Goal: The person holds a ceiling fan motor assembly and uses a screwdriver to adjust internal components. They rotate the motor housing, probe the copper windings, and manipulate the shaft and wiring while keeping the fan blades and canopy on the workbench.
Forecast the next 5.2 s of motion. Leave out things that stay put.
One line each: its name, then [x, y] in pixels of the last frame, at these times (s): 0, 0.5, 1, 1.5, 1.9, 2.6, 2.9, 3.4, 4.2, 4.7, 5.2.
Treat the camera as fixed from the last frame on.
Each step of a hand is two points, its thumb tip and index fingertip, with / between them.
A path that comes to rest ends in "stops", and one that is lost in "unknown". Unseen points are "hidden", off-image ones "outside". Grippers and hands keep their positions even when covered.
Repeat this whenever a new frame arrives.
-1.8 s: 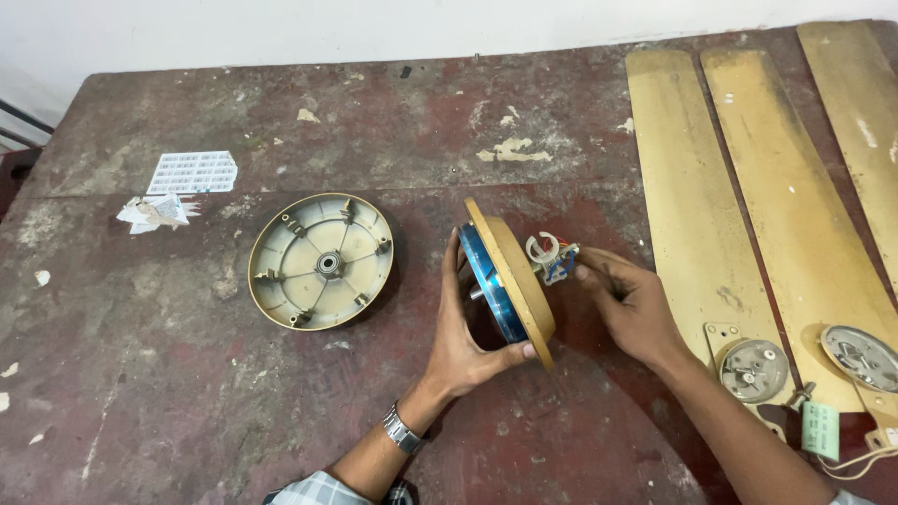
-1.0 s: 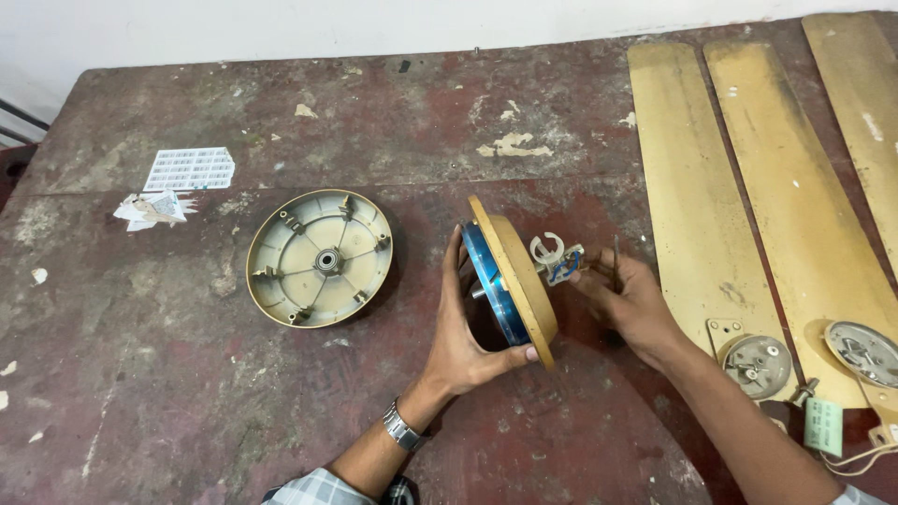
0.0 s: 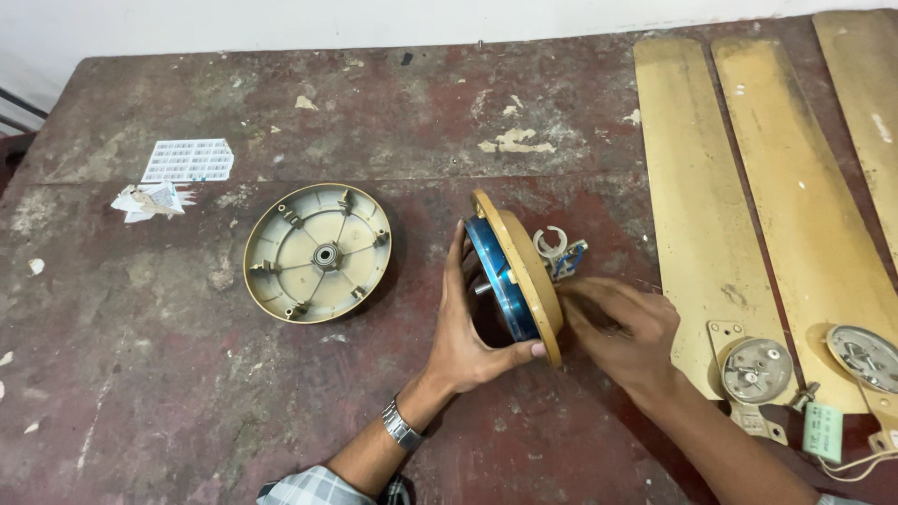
gold ceiling fan motor assembly with blue rotor: [512, 279] [506, 277] [501, 277] [510, 279] [525, 282] [520, 279] [523, 280] [524, 284] [529, 286] [525, 282] [538, 271]
black-handled screwdriver: [607, 299] [629, 298] [652, 297] [614, 244] stops
left hand: [544, 351]/[453, 228] [540, 346]/[453, 228] [535, 346]/[444, 229] [544, 351]/[454, 223] [552, 363]/[473, 221] [539, 352]/[476, 219] [539, 355]/[475, 221] [542, 360]/[478, 222] [549, 366]/[481, 222] [562, 365]/[457, 228] [452, 272]/[448, 229]
right hand: [563, 296]/[563, 282] [623, 266]/[608, 249] [630, 265]/[635, 252] [618, 248]/[644, 211] [597, 262]/[581, 264] [595, 270]/[580, 252] [595, 273]/[587, 249] [594, 259]/[595, 266] [602, 268]/[598, 268] [615, 304]/[605, 260] [638, 302]/[589, 255]

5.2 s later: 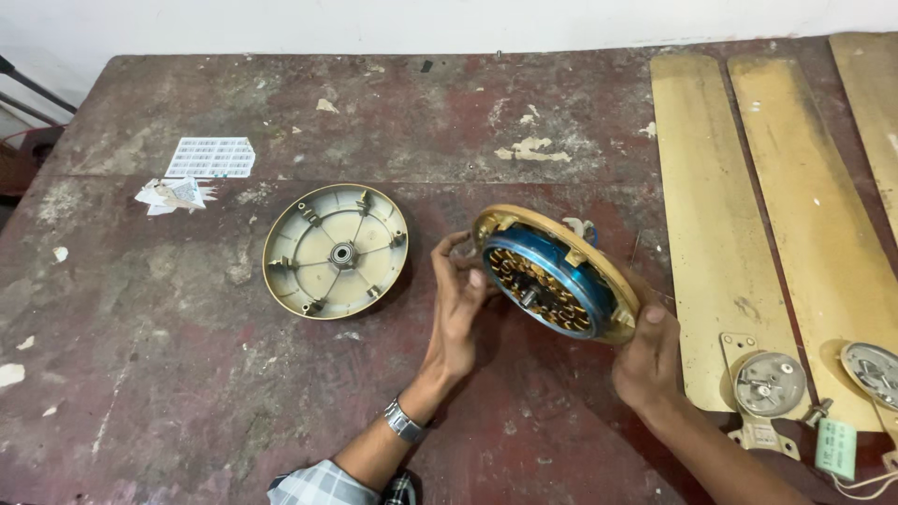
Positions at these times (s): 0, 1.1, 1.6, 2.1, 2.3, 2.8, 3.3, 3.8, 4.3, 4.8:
gold ceiling fan motor assembly with blue rotor: [556, 275] [553, 320] [563, 307] [560, 270] [552, 265] [543, 264] [548, 264] [554, 288] [545, 271] [549, 267]
left hand: [473, 271]/[467, 230] [478, 339]/[467, 254] [473, 328]/[483, 240] [520, 282]/[476, 267] [513, 281]/[474, 245] [512, 270]/[466, 268] [512, 286]/[478, 267] [502, 314]/[500, 269] [491, 294]/[489, 262] [506, 307]/[494, 262]
right hand: [656, 310]/[606, 262] [673, 312]/[647, 253] [680, 282]/[614, 288] [683, 263]/[625, 239] [585, 291]/[620, 235] [584, 291]/[613, 230] [579, 294]/[618, 222] [569, 317]/[629, 218] [555, 316]/[570, 305] [575, 287]/[584, 337]

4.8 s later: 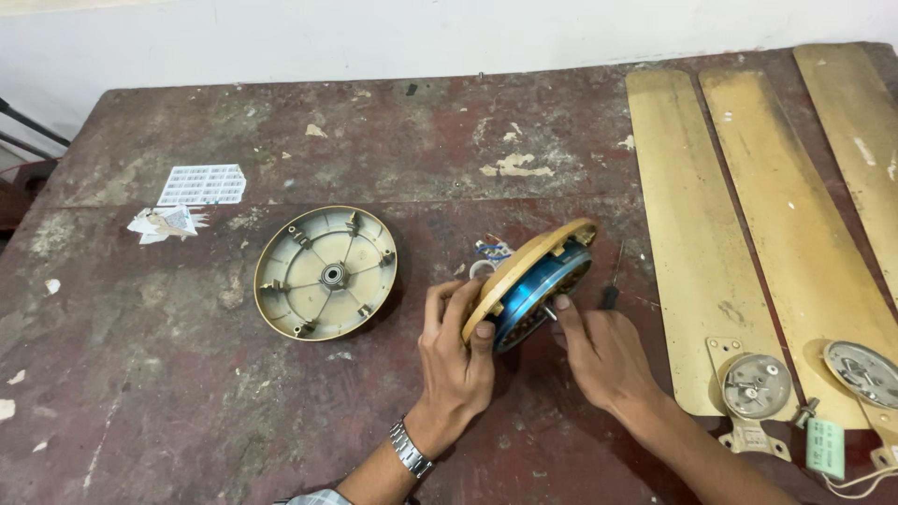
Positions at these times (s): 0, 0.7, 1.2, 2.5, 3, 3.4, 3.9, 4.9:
gold ceiling fan motor assembly with blue rotor: [532, 282] [526, 279] [534, 282] [524, 277] [534, 279] [532, 282] [538, 287] [535, 301]
left hand: [488, 322]/[477, 278] [481, 320]/[472, 275] [489, 320]/[478, 280] [491, 319]/[471, 277] [501, 324]/[481, 279] [502, 327]/[481, 282] [494, 324]/[481, 281] [493, 340]/[485, 290]
right hand: [560, 301]/[572, 350] [549, 314]/[561, 318] [550, 322]/[571, 308] [551, 306]/[560, 305] [552, 312]/[573, 303] [557, 300]/[557, 319] [579, 318]/[596, 325] [598, 263]/[577, 247]

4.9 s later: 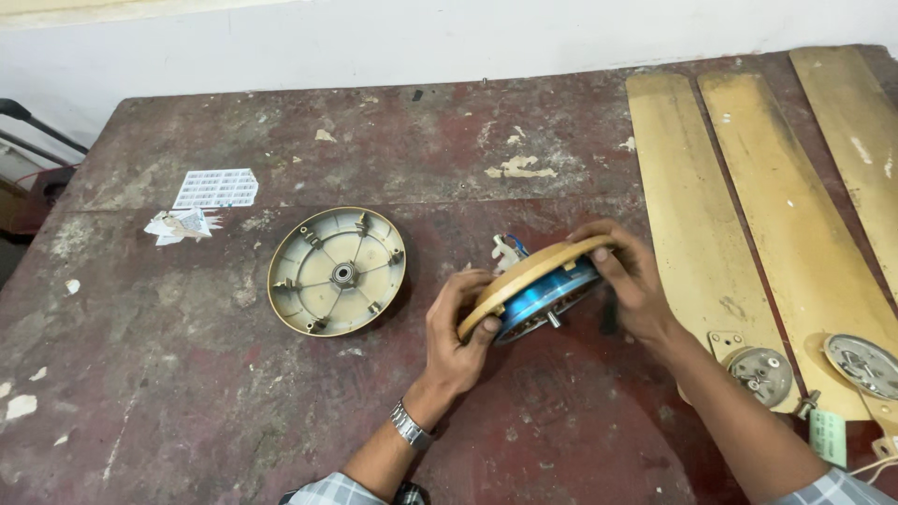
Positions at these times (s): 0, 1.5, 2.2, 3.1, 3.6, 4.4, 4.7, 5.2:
gold ceiling fan motor assembly with blue rotor: [536, 289] [561, 349] [555, 333] [528, 262] [530, 265] [528, 281] stops
left hand: [498, 323]/[489, 279] [526, 408]/[522, 287] [514, 387]/[513, 257] [491, 290]/[464, 230] [496, 286]/[464, 245] [501, 298]/[475, 255] [501, 290]/[474, 262] [499, 277]/[474, 255]
right hand: [595, 253]/[575, 240] [655, 356]/[579, 293] [637, 342]/[555, 267] [596, 212]/[569, 218] [597, 241]/[578, 224] [563, 288]/[576, 245] [563, 282]/[574, 240] [555, 286]/[562, 233]

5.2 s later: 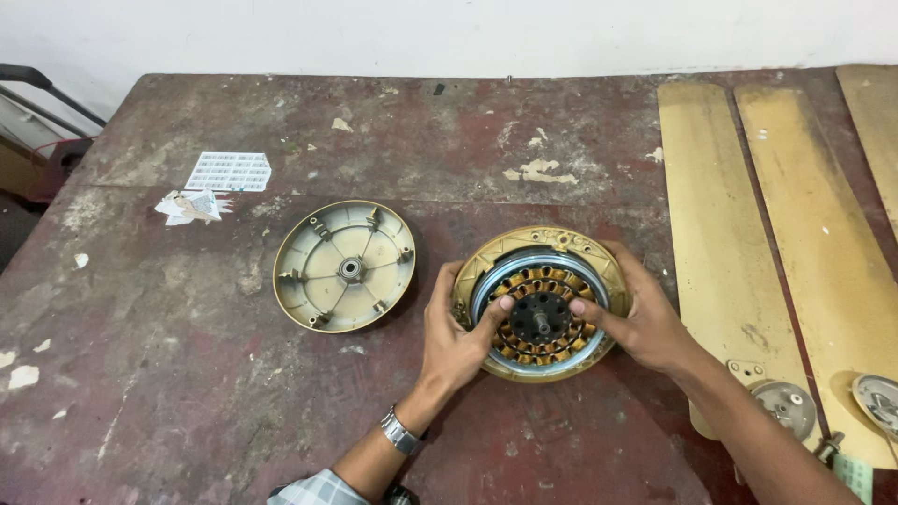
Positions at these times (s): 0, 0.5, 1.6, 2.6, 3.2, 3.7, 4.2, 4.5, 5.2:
gold ceiling fan motor assembly with blue rotor: [540, 304] [537, 312] [534, 329] [529, 338] [521, 318] [517, 310] [522, 325] [518, 323] [534, 335]
left hand: [512, 295]/[486, 269] [496, 300]/[477, 272] [504, 291]/[472, 269] [482, 300]/[473, 272] [472, 317]/[453, 272] [452, 307]/[457, 279] [469, 337]/[470, 302] [464, 337]/[466, 300] [504, 375]/[505, 333]
right hand: [570, 307]/[581, 249] [571, 319]/[571, 255] [596, 267]/[568, 282] [583, 277]/[556, 285] [565, 305]/[562, 261] [556, 301]/[558, 245] [574, 317]/[598, 275] [568, 325]/[583, 287] [553, 360]/[555, 369]

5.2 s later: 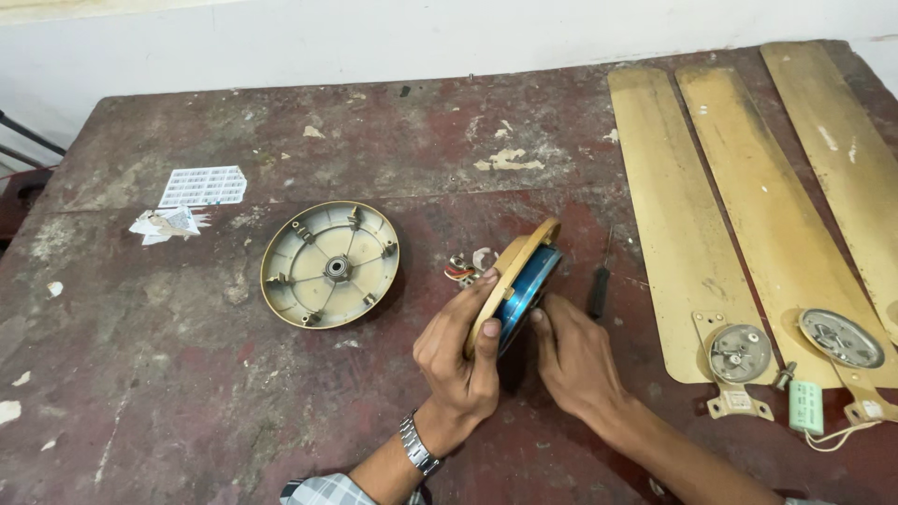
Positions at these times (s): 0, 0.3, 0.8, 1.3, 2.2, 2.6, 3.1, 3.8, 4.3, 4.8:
gold ceiling fan motor assembly with blue rotor: [516, 288] [511, 286] [515, 286] [518, 279] [507, 271] [505, 275] [487, 270] [492, 271] [500, 268] [500, 265]
left hand: [493, 315]/[491, 282] [488, 312]/[485, 279] [507, 319]/[493, 280] [493, 305]/[490, 274] [498, 292]/[483, 263] [522, 313]/[479, 264] [488, 298]/[448, 251] [486, 292]/[453, 250] [483, 313]/[466, 258] [495, 311]/[478, 257]
right hand: [536, 312]/[539, 323] [534, 314]/[535, 332] [535, 316]/[546, 319] [551, 304]/[557, 344] [536, 319]/[541, 304] [535, 310]/[536, 291] [528, 284]/[531, 302] [525, 284]/[542, 222] [524, 307]/[532, 284] [527, 278]/[534, 308]

